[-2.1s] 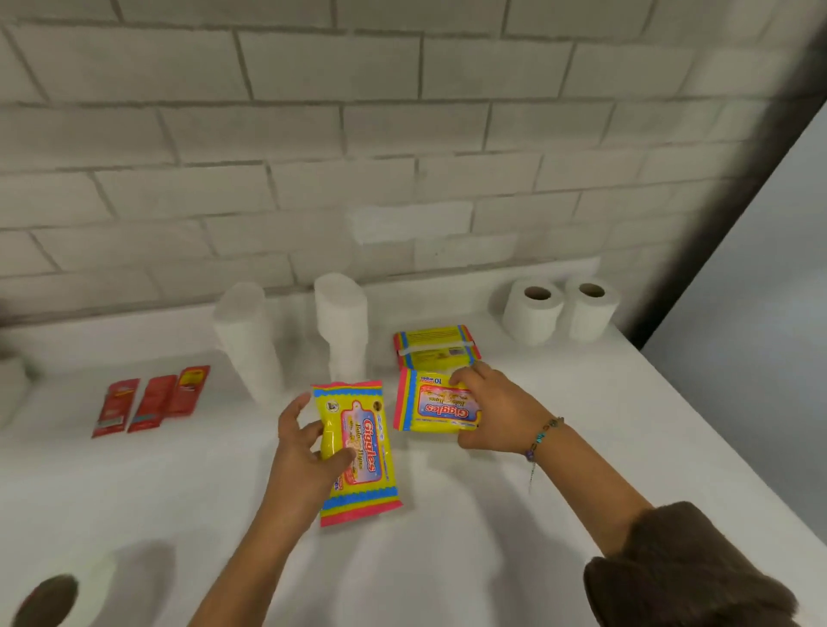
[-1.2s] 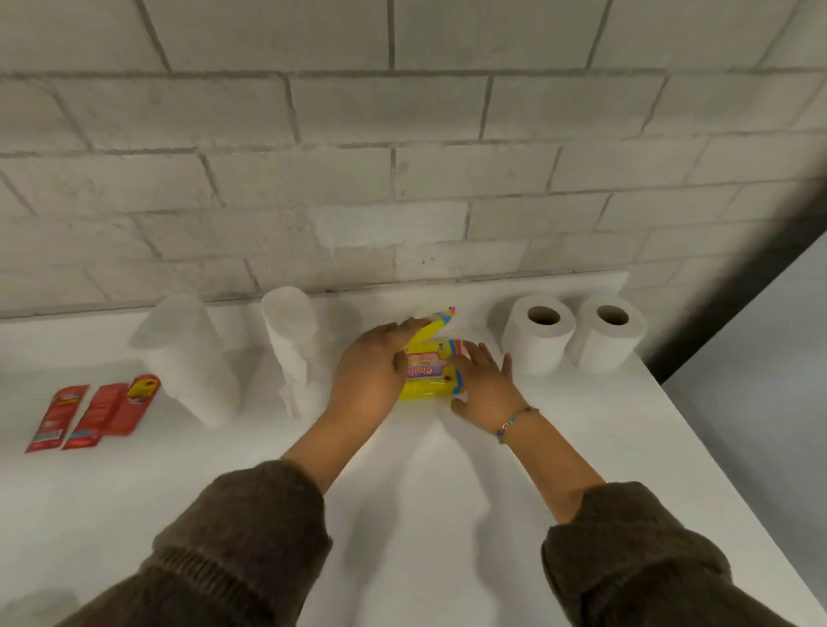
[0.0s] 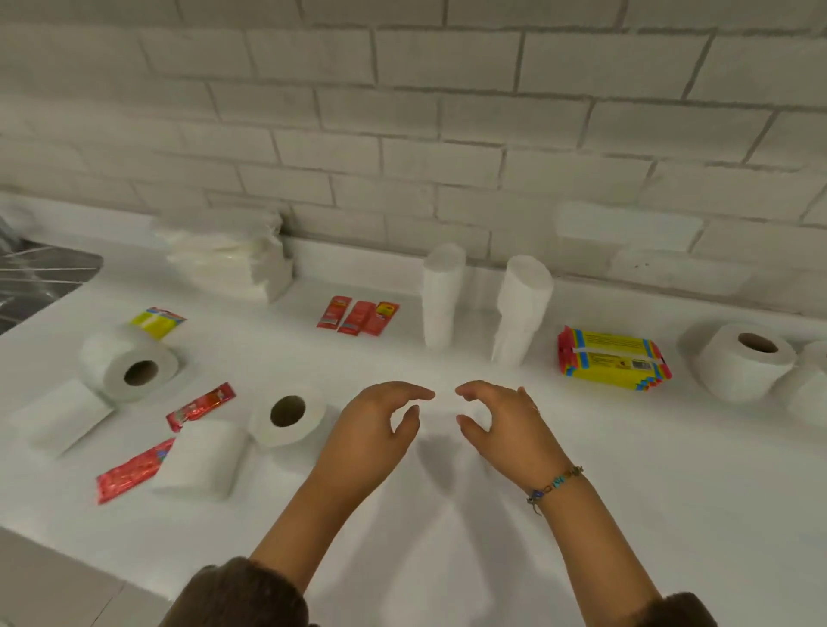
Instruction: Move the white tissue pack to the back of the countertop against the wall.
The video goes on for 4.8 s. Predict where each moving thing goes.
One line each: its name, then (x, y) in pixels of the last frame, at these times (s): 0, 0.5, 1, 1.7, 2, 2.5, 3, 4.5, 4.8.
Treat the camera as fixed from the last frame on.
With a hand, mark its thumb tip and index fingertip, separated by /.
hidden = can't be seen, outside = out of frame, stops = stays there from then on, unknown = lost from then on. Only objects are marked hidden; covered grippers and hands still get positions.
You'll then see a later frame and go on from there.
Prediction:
toilet paper roll: (129, 365) (129, 365) (129, 365) (140, 357) (146, 361) (224, 324) (424, 361) (554, 385) (674, 414)
flattened white tissue roll: (202, 460) (202, 460) (193, 459) (202, 378) (216, 377) (330, 404) (557, 429) (534, 248) (534, 248)
left hand: (420, 403)/(438, 389) (138, 415)/(158, 400) (106, 433)/(127, 418) (136, 373)/(131, 340) (123, 355)/(118, 333) (183, 299)/(199, 282) (406, 332)/(411, 320) (546, 349)/(554, 334) (694, 383)/(694, 368)
right hand: (458, 409)/(455, 382) (213, 426)/(217, 413) (159, 459)/(223, 418) (171, 387)/(211, 353) (182, 392)/(226, 349) (307, 402)/(342, 377) (550, 420)/(588, 398) (690, 309)/(714, 296) outside

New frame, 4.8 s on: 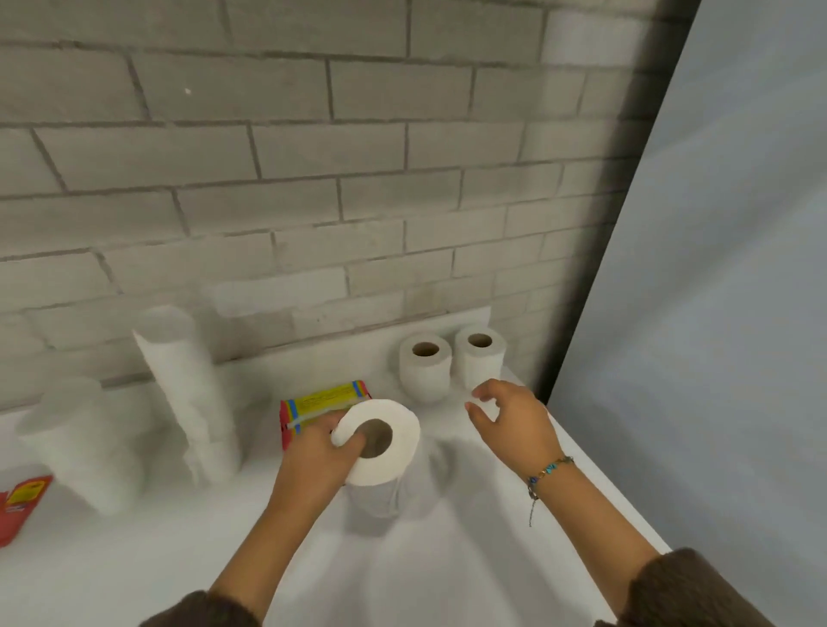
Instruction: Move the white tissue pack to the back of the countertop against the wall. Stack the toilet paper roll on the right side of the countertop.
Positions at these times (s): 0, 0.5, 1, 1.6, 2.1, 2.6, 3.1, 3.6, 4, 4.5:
toilet paper roll: (379, 451) (472, 344) (494, 312) (489, 319) stops
left hand: (362, 429)/(363, 411) (465, 318)/(451, 329) (499, 288)/(479, 297) (454, 406)/(456, 402) outside outside outside outside outside outside
right hand: (467, 403)/(471, 393) (549, 404)/(544, 401) (559, 393)/(553, 392) (497, 422)/(495, 424) outside outside outside outside outside outside

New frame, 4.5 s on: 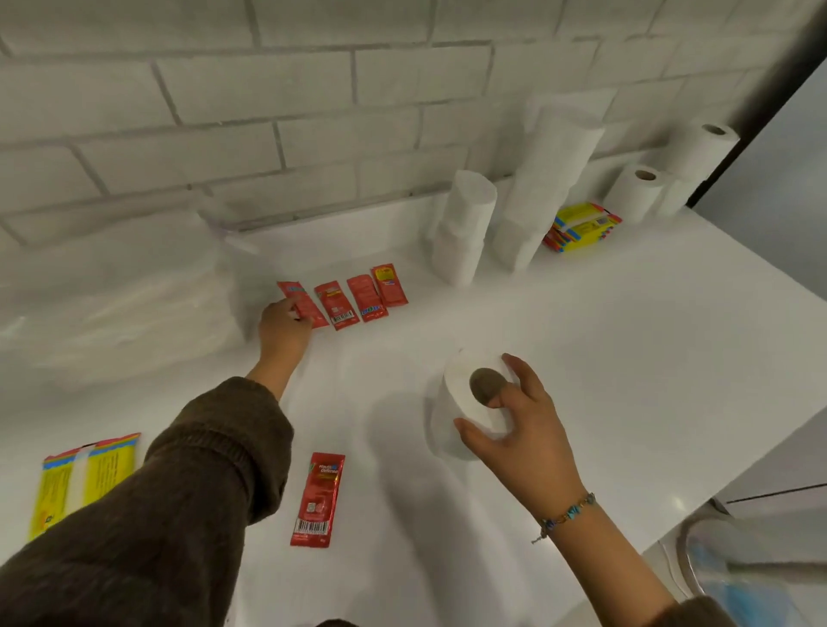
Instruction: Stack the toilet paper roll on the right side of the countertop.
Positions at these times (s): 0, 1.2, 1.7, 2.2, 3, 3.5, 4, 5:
toilet paper roll: (476, 401) (460, 455) (501, 429) (555, 342) (574, 330) (606, 316) (712, 279) (661, 154)
red sachet with barcode: (318, 499) (327, 492) (355, 447) (422, 283) (410, 281) stops
red sachet with yellow top: (389, 284) (389, 284) (389, 284) (389, 284) (375, 276) stops
left hand: (308, 315)/(311, 307) (332, 504)/(312, 468) (351, 459)/(357, 437) (426, 301)/(419, 274) (416, 293)/(402, 279) (510, 327)/(503, 319) (612, 295)/(608, 292) (645, 261)/(632, 260)
right hand: (456, 422)/(478, 396) (443, 483)/(466, 458) (488, 455)/(511, 427) (557, 358)/(567, 337) (579, 343)/(578, 315) (610, 329)/(620, 310) (717, 286)/(727, 270) (665, 151)/(666, 138)

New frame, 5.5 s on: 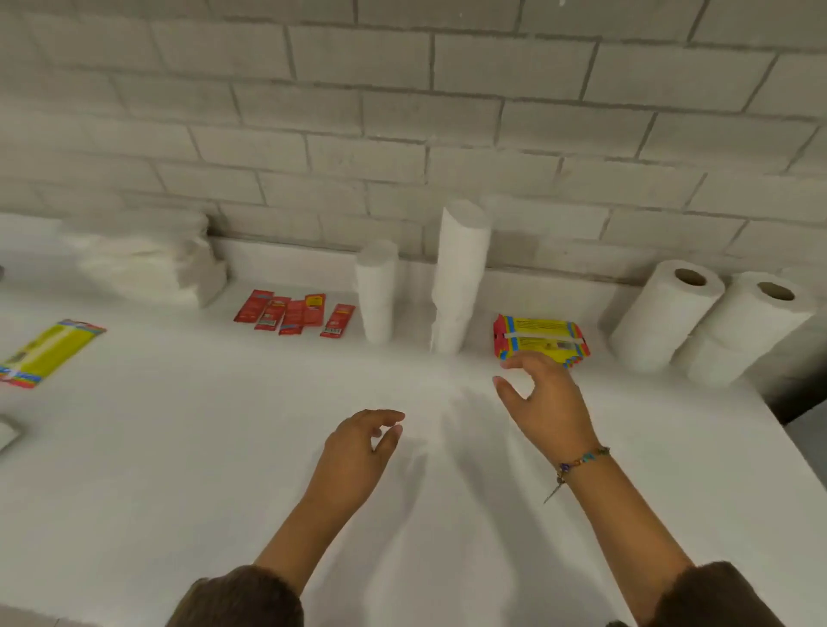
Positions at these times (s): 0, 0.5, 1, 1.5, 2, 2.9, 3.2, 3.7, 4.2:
yellow wet wipes pack: (49, 353) (49, 353) (49, 353) (49, 353) (60, 358) (239, 438) (289, 435) (330, 400) (345, 395)
small white tissue bundle: outside outside outside outside (31, 436) (309, 461) (370, 338) (375, 217) (365, 224)
left hand: (399, 422)/(406, 413) (44, 518)/(70, 497) outside outside (42, 369)/(41, 352) (219, 460)/(220, 434) (277, 456)/(274, 430) (321, 409)/(322, 386) (338, 400)/(339, 378)
right hand: (497, 380)/(502, 369) (220, 495)/(224, 483) (66, 432)/(76, 427) outside/(1, 414) outside/(10, 397) (255, 478)/(280, 445) (325, 358)/(356, 320) (354, 218)/(371, 189) (341, 214)/(375, 176)

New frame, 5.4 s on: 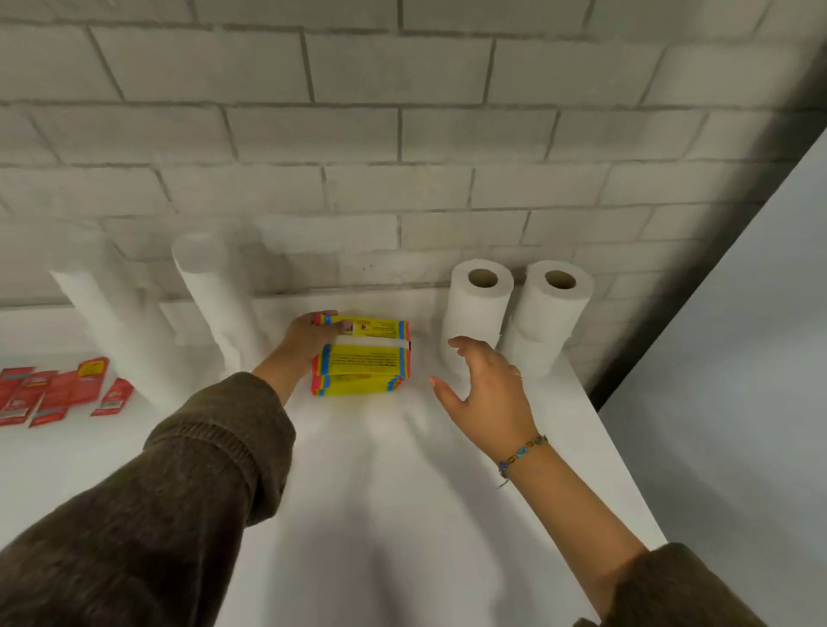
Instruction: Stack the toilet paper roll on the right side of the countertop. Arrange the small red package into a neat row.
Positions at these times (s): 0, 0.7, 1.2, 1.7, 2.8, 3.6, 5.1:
yellow wet wipes pack: (363, 349) (370, 357) (366, 366) stops
left hand: (351, 326)/(340, 319) (360, 347)/(364, 341) (149, 447)/(173, 435) outside outside outside outside
right hand: (433, 377)/(449, 341) (423, 366)/(425, 348) (244, 456)/(246, 427) outside outside outside outside

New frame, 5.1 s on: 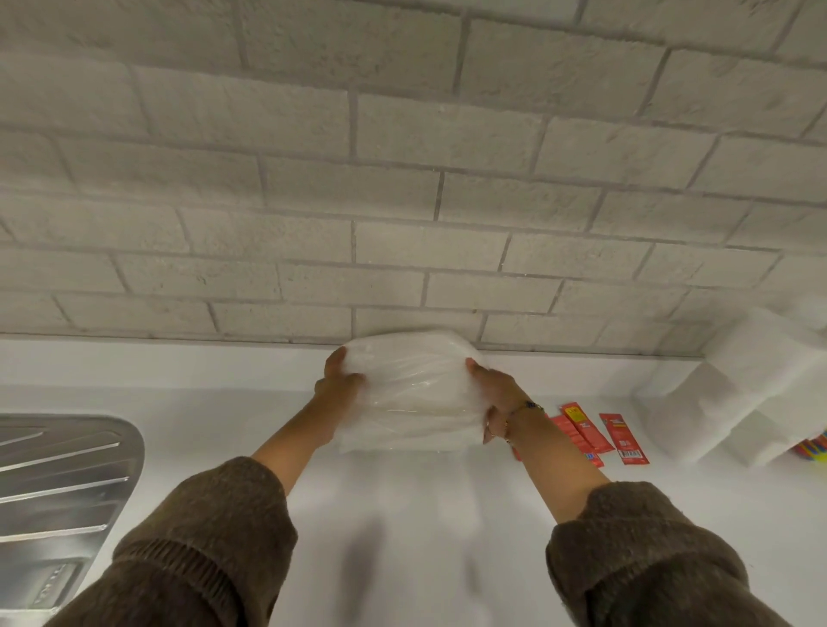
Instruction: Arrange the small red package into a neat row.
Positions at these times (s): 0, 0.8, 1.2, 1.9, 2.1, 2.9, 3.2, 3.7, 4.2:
red sachet with barcode: (548, 438) (548, 438) (548, 438) (548, 438) (548, 438) (548, 438) (546, 440) (538, 420) (542, 420)
left hand: (359, 374)/(343, 346) (344, 368)/(337, 360) (343, 356)/(336, 348) (337, 352)/(317, 346) (327, 353)/(301, 333) (569, 505)/(542, 472) (559, 487)/(537, 459) (541, 473)/(522, 447) (559, 469)/(535, 446)
right hand: (459, 355)/(469, 380) (449, 355)/(461, 382) (450, 356)/(450, 378) (474, 347)/(464, 369) (514, 358)/(506, 371) (575, 503)/(563, 474) (563, 481)/(550, 467) (551, 477)/(540, 457) (592, 474)/(579, 465)

